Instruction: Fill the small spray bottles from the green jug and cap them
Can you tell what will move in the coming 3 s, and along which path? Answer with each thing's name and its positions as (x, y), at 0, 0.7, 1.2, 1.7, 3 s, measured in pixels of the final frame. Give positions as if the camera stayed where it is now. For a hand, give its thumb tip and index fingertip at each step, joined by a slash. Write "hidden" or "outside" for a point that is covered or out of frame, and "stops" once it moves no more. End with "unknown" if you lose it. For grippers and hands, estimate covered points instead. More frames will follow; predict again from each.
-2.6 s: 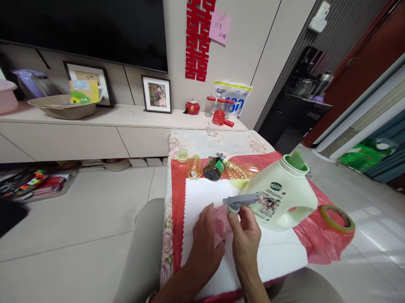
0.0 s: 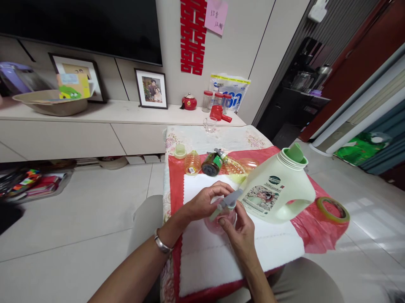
pink translucent spray bottle: (219, 220) (219, 219) (219, 220) (223, 220) (321, 229)
grey and green trigger spray head: (230, 201) (228, 199) (229, 199) (230, 200) outside
left hand: (231, 214)/(233, 201) (230, 213)/(236, 200) (230, 211)/(234, 198) (215, 223)/(221, 192) (231, 229)/(238, 207)
right hand: (220, 217)/(226, 197) (221, 217)/(226, 198) (221, 217)/(226, 198) (214, 225)/(234, 195) (328, 239)/(343, 197)

